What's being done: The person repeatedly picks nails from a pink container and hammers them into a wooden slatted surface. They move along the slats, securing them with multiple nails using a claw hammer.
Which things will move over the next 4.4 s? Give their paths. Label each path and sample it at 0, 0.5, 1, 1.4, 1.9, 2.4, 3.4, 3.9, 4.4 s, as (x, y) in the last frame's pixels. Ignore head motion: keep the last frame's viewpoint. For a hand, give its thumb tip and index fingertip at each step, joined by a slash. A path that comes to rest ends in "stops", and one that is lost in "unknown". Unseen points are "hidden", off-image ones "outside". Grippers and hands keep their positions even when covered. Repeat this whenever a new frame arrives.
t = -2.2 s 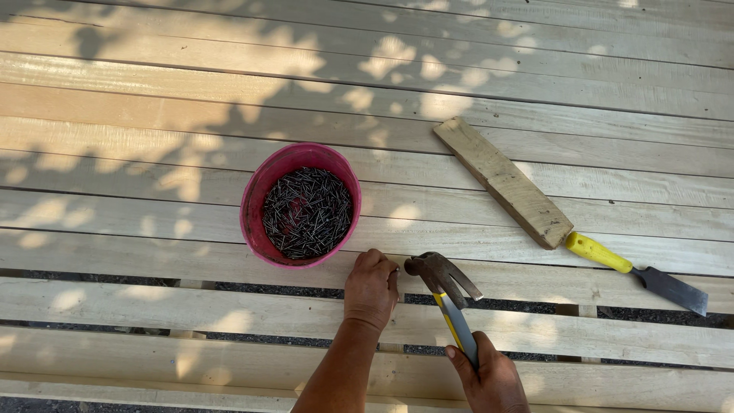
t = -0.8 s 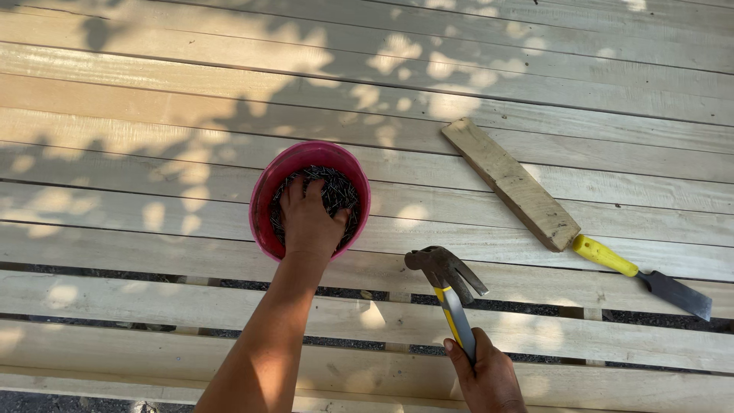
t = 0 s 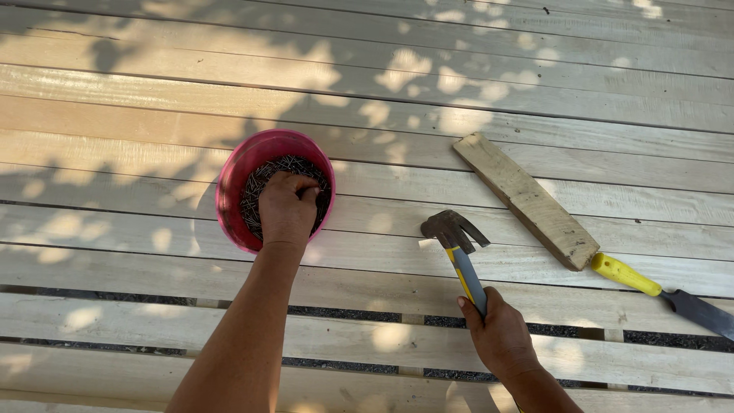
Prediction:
claw hammer with grey and yellow handle: (460, 257) (462, 257) (467, 260) (469, 267) (473, 278) (473, 281) (461, 285) (458, 264) (463, 273)
small metal nail: hidden hidden (313, 197) (340, 203) (412, 246) (416, 249) (412, 252) hidden hidden
left hand: (314, 190)/(314, 187) (301, 200)/(307, 184) (309, 205)/(312, 196) (338, 203)/(340, 196) (412, 246)/(412, 245) (415, 248)/(415, 248) (414, 254)/(413, 254) (316, 196)/(319, 180) (308, 205)/(306, 200)
right hand: (459, 299)/(476, 311) (464, 298)/(482, 310) (473, 304)/(490, 313) (476, 313)/(492, 321) (479, 324)/(501, 336) (478, 325)/(498, 339) (469, 329)/(488, 338) (462, 313)/(483, 320) (470, 317)/(490, 328)

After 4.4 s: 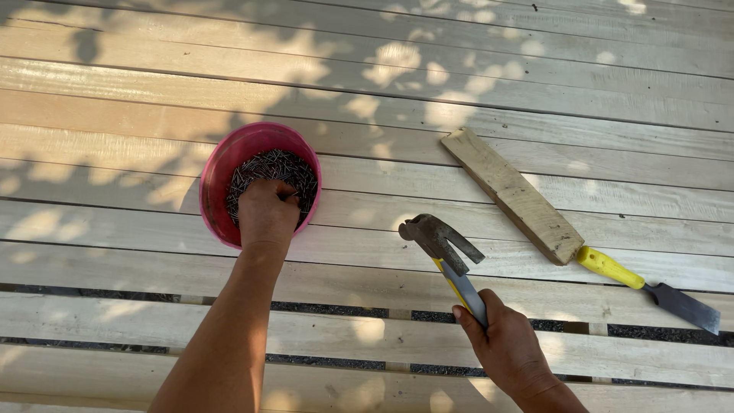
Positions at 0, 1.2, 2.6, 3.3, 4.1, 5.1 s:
claw hammer with grey and yellow handle: (450, 266) (460, 241) (457, 241) (457, 244) (455, 244) (463, 198)
small metal nail: hidden (306, 176) (409, 209) (399, 194) hidden hidden
left hand: (294, 198)/(292, 194) (301, 178)/(302, 170) (407, 211)/(409, 209) (388, 204)/(394, 193) (303, 176)/(297, 179) (390, 161)/(391, 159)
right hand: (456, 310)/(476, 321) (463, 278)/(479, 291) (460, 277)/(477, 288) (458, 271)/(474, 276) (454, 272)/(471, 278) (462, 231)/(479, 248)

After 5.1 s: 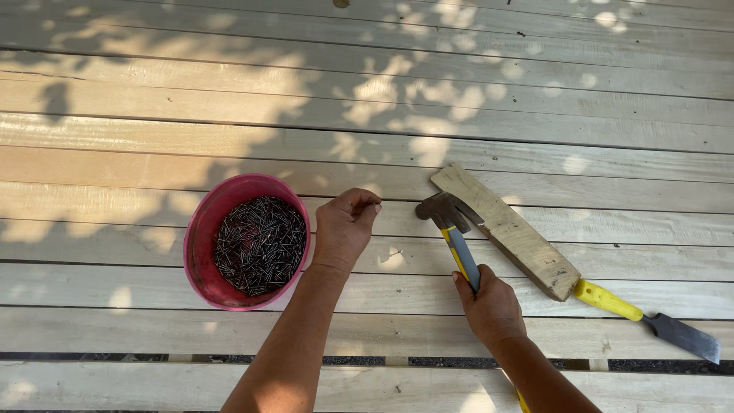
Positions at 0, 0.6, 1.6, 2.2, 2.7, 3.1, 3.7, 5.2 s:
claw hammer with grey and yellow handle: (454, 237) (458, 240) (454, 241) (457, 235) (457, 240) (454, 236) (465, 229) (456, 196)
pink container of nails: (247, 242) (247, 242) (247, 242) (247, 242) (247, 242) (247, 242) (253, 237) (283, 168)
small metal nail: (378, 204) (400, 214) (404, 214) (404, 214) hidden hidden hidden hidden
left hand: (377, 207)/(379, 205) (401, 213)/(400, 215) (402, 217)/(403, 216) (403, 219)/(403, 216) (387, 213)/(391, 198) (276, 221)/(276, 212) (293, 202)/(292, 195) (310, 166)/(315, 152)
right hand: (455, 272)/(473, 288) (458, 272)/(476, 290) (456, 283)/(473, 288) (457, 276)/(475, 283) (450, 275)/(467, 285) (445, 271)/(459, 283) (463, 269)/(476, 286) (456, 228)/(473, 243)

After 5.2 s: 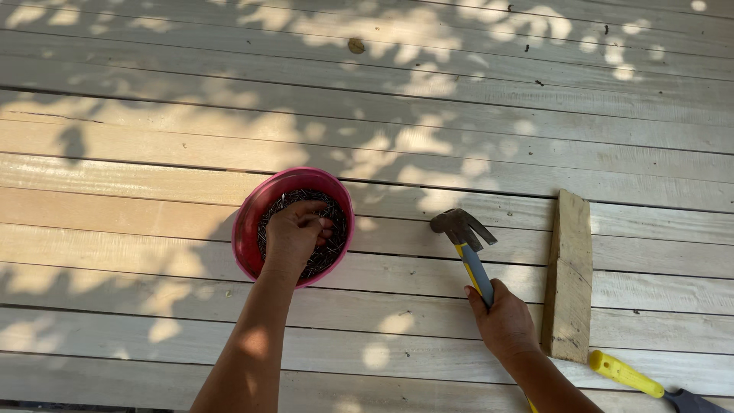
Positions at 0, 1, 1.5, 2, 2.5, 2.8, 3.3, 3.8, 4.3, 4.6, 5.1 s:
claw hammer with grey and yellow handle: (468, 254) (470, 254) (471, 255) (468, 257) (467, 261) (461, 264) (462, 255) (448, 250) (456, 237) (462, 229) (463, 230)
small metal nail: hidden (385, 190) (411, 230) (417, 232) (417, 234) (414, 233) hidden hidden hidden hidden hidden
left hand: (321, 222)/(325, 206) (387, 197)/(384, 179) (411, 230)/(411, 230) (416, 235)/(416, 234) (414, 238)/(415, 234) (410, 236)/(412, 233) (323, 207)/(323, 200) (338, 213)/(337, 211) (340, 213)/(335, 207) (342, 208)/(339, 206) (319, 211)/(325, 189)
right hand: (467, 288)/(484, 304) (467, 288)/(484, 303) (469, 290)/(487, 304) (468, 292)/(486, 306) (466, 298)/(483, 304) (464, 301)/(483, 308) (458, 292)/(478, 303) (456, 287)/(480, 300) (461, 278)/(483, 293) (461, 263)/(480, 277) (461, 265)/(480, 278)

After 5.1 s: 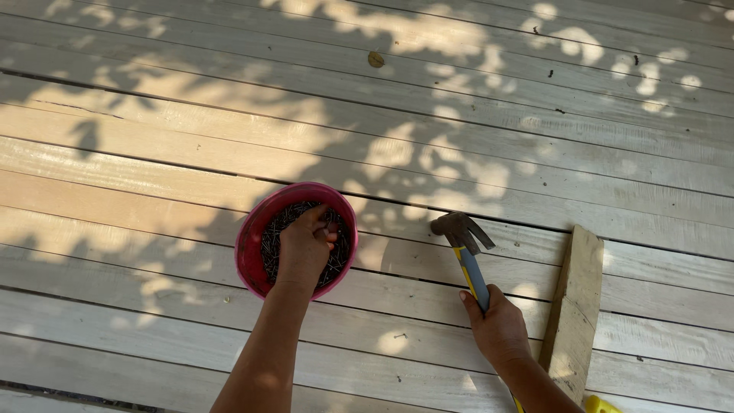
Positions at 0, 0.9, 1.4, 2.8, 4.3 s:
claw hammer with grey and yellow handle: (466, 257) (467, 260) (466, 260) (467, 243) (471, 219)
left hand: (322, 228)/(330, 205) (406, 211)/(409, 201) (417, 217)/(419, 216) (412, 222)/(414, 210) (333, 180)/(327, 184)
right hand: (460, 293)/(479, 308) (463, 294)/(481, 310) (462, 294)/(479, 311) (458, 276)/(476, 295) (460, 254)/(476, 278)

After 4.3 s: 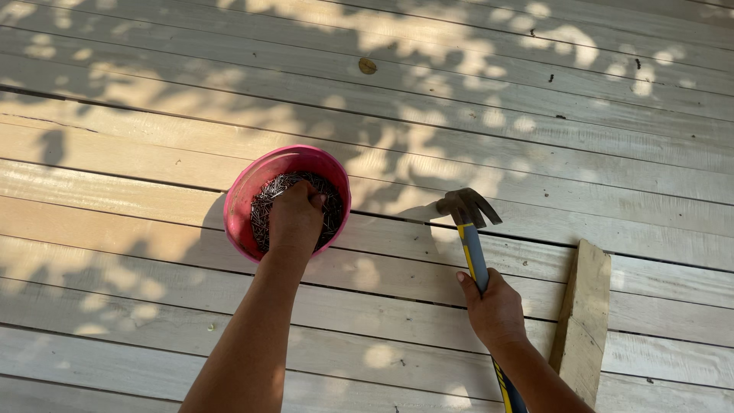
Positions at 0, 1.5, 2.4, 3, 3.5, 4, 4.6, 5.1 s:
claw hammer with grey and yellow handle: (469, 235) (470, 234) (472, 232) (471, 234) (465, 227) (463, 216) (445, 220) (453, 222)
left hand: (322, 196)/(315, 200) (310, 204)/(322, 188) (421, 192)/(420, 189) (419, 194)/(419, 197) (418, 201)/(419, 199) (397, 211)/(400, 205) (398, 215)/(401, 212) (398, 200)/(394, 196)
right hand: (458, 273)/(475, 297) (459, 270)/(475, 295) (465, 267)/(481, 290) (465, 268)/(480, 290) (457, 265)/(473, 284) (455, 258)/(475, 274) (440, 258)/(459, 273) (447, 258)/(466, 274)

